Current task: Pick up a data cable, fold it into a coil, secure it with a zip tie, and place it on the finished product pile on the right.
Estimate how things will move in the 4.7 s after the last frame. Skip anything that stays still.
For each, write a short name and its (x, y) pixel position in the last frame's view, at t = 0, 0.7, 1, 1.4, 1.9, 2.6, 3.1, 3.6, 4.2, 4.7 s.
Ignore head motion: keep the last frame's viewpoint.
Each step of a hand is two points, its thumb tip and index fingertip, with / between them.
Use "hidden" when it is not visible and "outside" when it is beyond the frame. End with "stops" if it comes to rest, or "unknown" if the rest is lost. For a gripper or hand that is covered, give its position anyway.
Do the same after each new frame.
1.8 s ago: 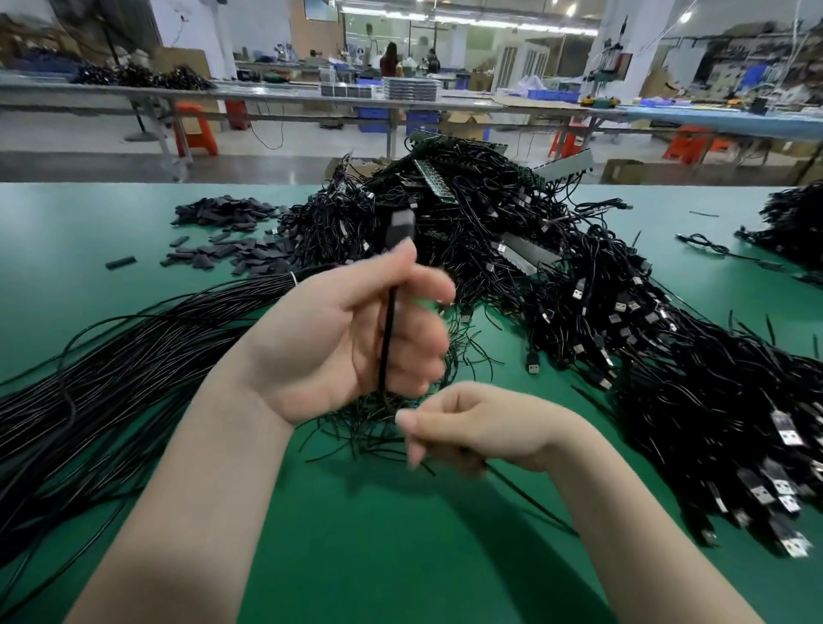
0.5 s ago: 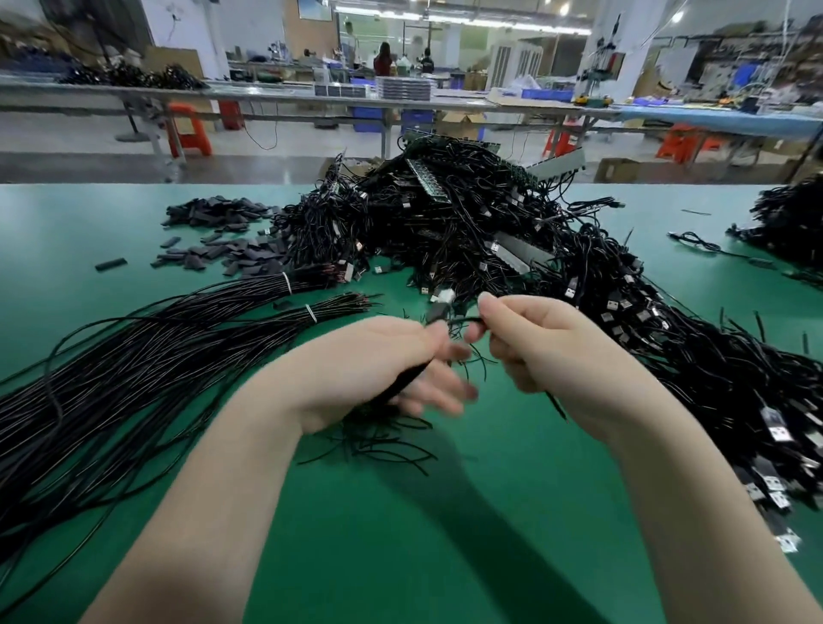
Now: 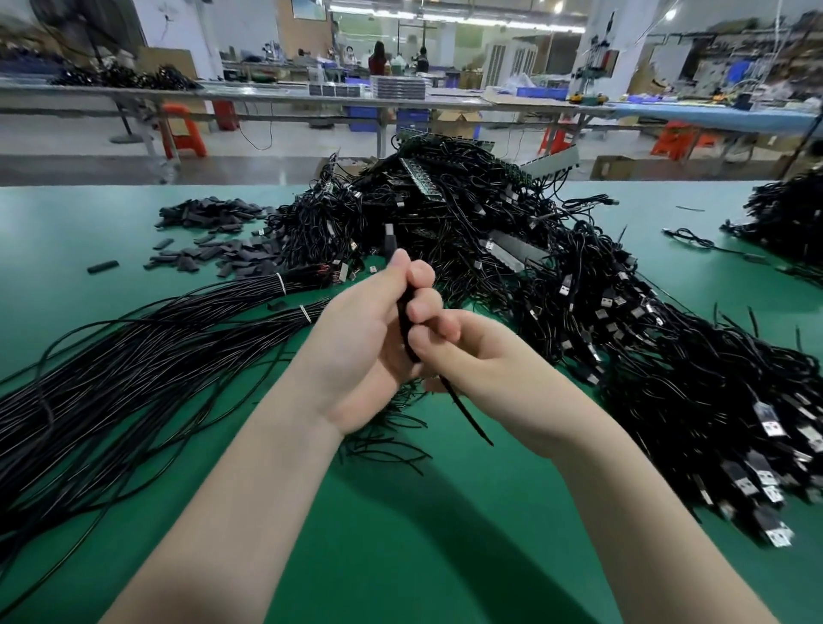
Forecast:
black USB data cable: (408, 322) (410, 327) (445, 364) (467, 455) (398, 387) (351, 361) (351, 359) (359, 362) (395, 383) (409, 389)
thin black twist tie: hidden hidden hidden hidden hidden hidden (420, 380) (434, 344) (394, 383) (397, 379)
left hand: (407, 247)/(426, 281) (416, 283)/(409, 350) (425, 361)/(427, 282) (472, 468)/(464, 419) (389, 397)/(393, 404) (352, 367)/(359, 398) (352, 367)/(359, 398) (360, 368)/(362, 403) (391, 384)/(378, 394) (398, 392)/(386, 411)
right hand: (402, 339)/(405, 353) (401, 343)/(416, 361) (446, 381)/(444, 400) (461, 446)/(474, 478) (451, 317)/(430, 362) (402, 371)/(401, 370) (423, 382)/(422, 385) (448, 341)/(436, 338) (407, 376)/(391, 381) (392, 360)/(395, 363)

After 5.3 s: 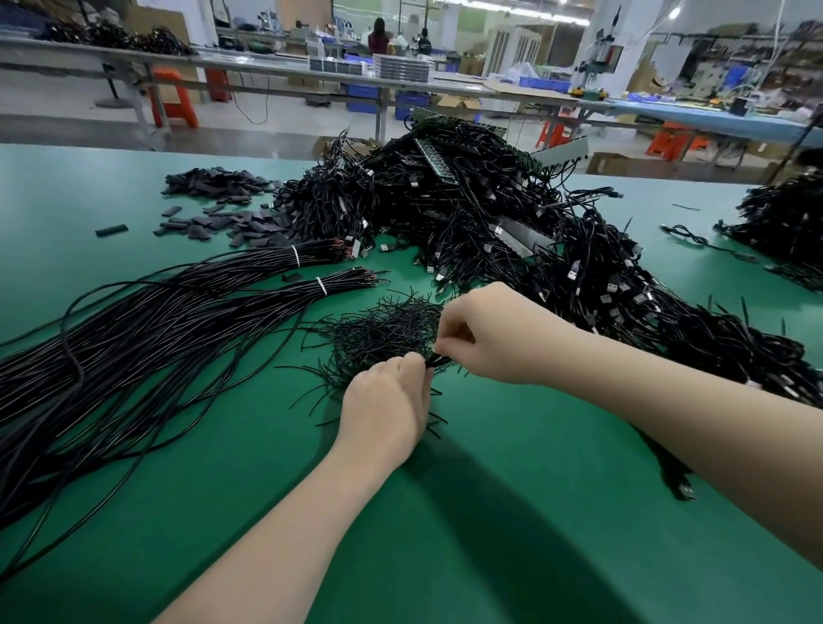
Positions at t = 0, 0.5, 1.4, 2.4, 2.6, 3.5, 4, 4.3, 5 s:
black USB data cable: (432, 360) (402, 338) (403, 348) (425, 368) (426, 364) (416, 380) stops
left hand: (422, 373)/(409, 390) (401, 342)/(414, 370) (411, 347)/(414, 343) (427, 370)/(429, 349) (425, 364)/(438, 356) (415, 358)/(427, 354) (412, 356)/(425, 349) (416, 355)/(426, 351) (423, 349)/(430, 346)
right hand: (433, 338)/(440, 347) (426, 345)/(434, 358) (419, 354)/(424, 350) (439, 360)/(440, 357) (439, 365)/(439, 363) (437, 361)/(437, 359) (427, 362)/(426, 361) (429, 365)/(429, 359) (434, 359)/(435, 353)

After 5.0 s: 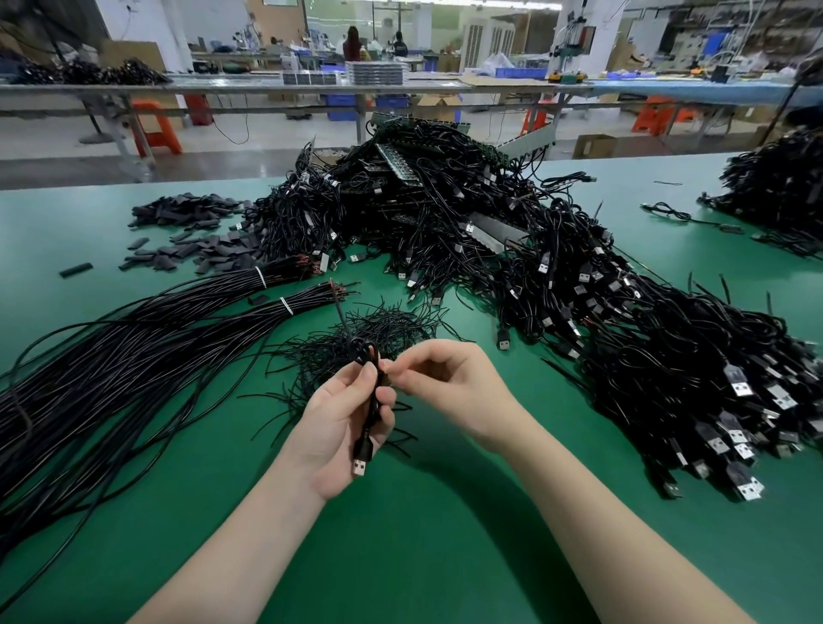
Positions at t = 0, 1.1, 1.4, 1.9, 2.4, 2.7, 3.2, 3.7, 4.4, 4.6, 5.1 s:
black USB data cable: (372, 401) (386, 399) (380, 394) (374, 394) (381, 397) (377, 396) (384, 394) (380, 397) (382, 388) (387, 393) (371, 390)
left hand: (379, 367)/(383, 363) (396, 381)/(404, 364) (379, 362)/(385, 349) (370, 365)/(376, 348) (387, 373)/(388, 353) (386, 364)/(392, 357) (390, 372)/(386, 348) (383, 366)/(382, 353) (386, 372)/(384, 344) (392, 379)/(389, 347) (374, 361)/(381, 351)
right hand: (393, 375)/(390, 370) (394, 381)/(401, 392) (389, 366)/(393, 374) (390, 352)/(389, 373) (390, 374)/(392, 379) (411, 369)/(401, 362) (391, 360)/(393, 385) (388, 370)/(395, 377) (389, 364)/(394, 379) (392, 374)/(396, 382) (388, 365)/(389, 363)

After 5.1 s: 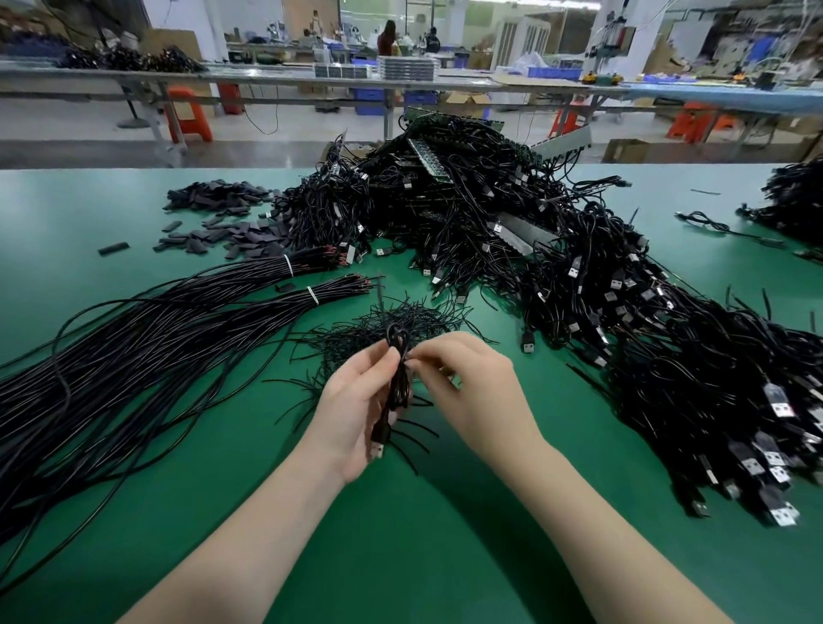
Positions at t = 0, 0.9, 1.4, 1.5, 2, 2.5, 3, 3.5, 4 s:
black USB data cable: (395, 383) (404, 387) (404, 384) (405, 386) (411, 383) (513, 308) hidden hidden hidden
left hand: (399, 354)/(406, 345) (409, 364)/(409, 339) (391, 340)/(412, 351) (400, 349)/(416, 349) (407, 366)/(423, 363) (436, 381)/(439, 374) (404, 369)/(421, 355) (212, 321)/(206, 312) (114, 257)/(117, 266)
right hand: (413, 360)/(414, 358) (413, 361)/(414, 370) (395, 356)/(398, 353) (414, 361)/(402, 350) (412, 366)/(401, 351) (503, 286)/(506, 270) (693, 283)/(743, 262) (461, 388)/(458, 386) (463, 387)/(463, 372)

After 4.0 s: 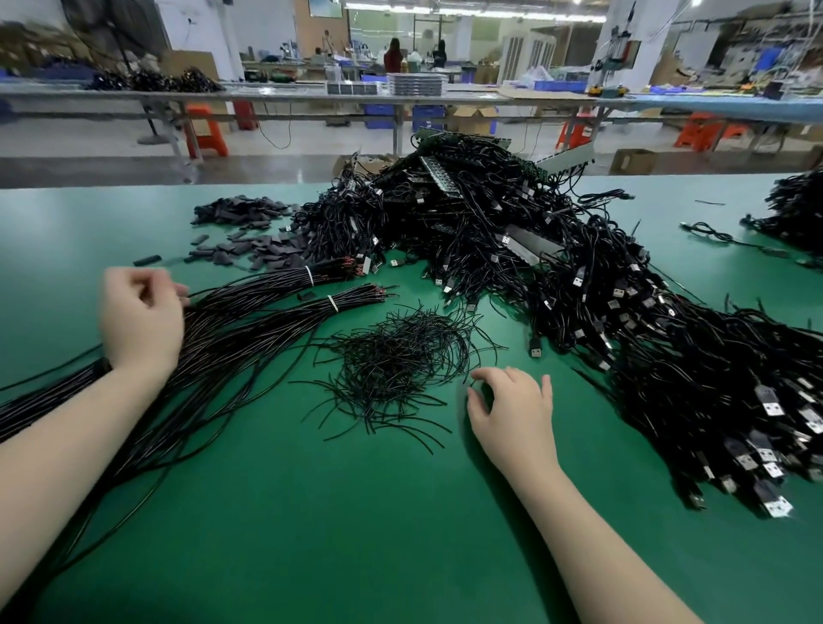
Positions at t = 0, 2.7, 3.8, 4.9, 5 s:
black USB data cable: (180, 299) (411, 494) (399, 352) (407, 357) (415, 313)
left hand: (162, 269)/(164, 277) (283, 335)/(302, 305) (391, 225)/(445, 269) (442, 308)/(470, 353) (420, 268)/(465, 284)
right hand: (474, 388)/(474, 375) (512, 486)/(492, 402) (389, 365)/(381, 417) (481, 272)/(473, 319) (467, 276)/(440, 301)

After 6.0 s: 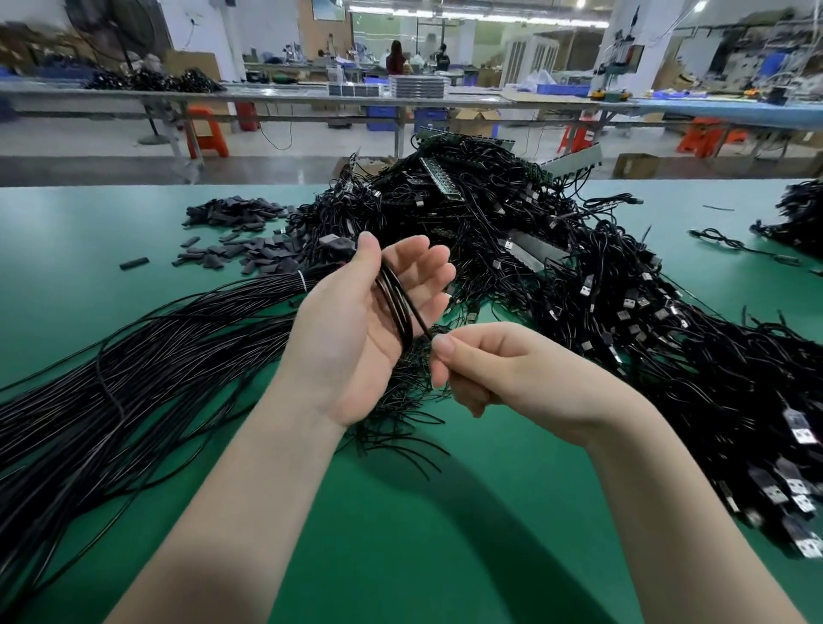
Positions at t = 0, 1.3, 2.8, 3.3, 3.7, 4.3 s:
black USB data cable: (400, 306) (421, 325) (404, 364) (399, 363) (400, 364) (407, 367)
thin black twist tie: hidden hidden (484, 351) (491, 351) (497, 351) (499, 396)
left hand: (368, 232)/(423, 245) (416, 297)/(448, 326) (403, 369)/(399, 360) (397, 368)/(396, 371) (399, 369)/(396, 364) (406, 372)/(395, 356)
right hand: (427, 338)/(434, 390) (414, 336)/(400, 339) (488, 356)/(498, 369) (498, 347)/(500, 346) (511, 353)/(505, 347) (528, 400)/(512, 398)

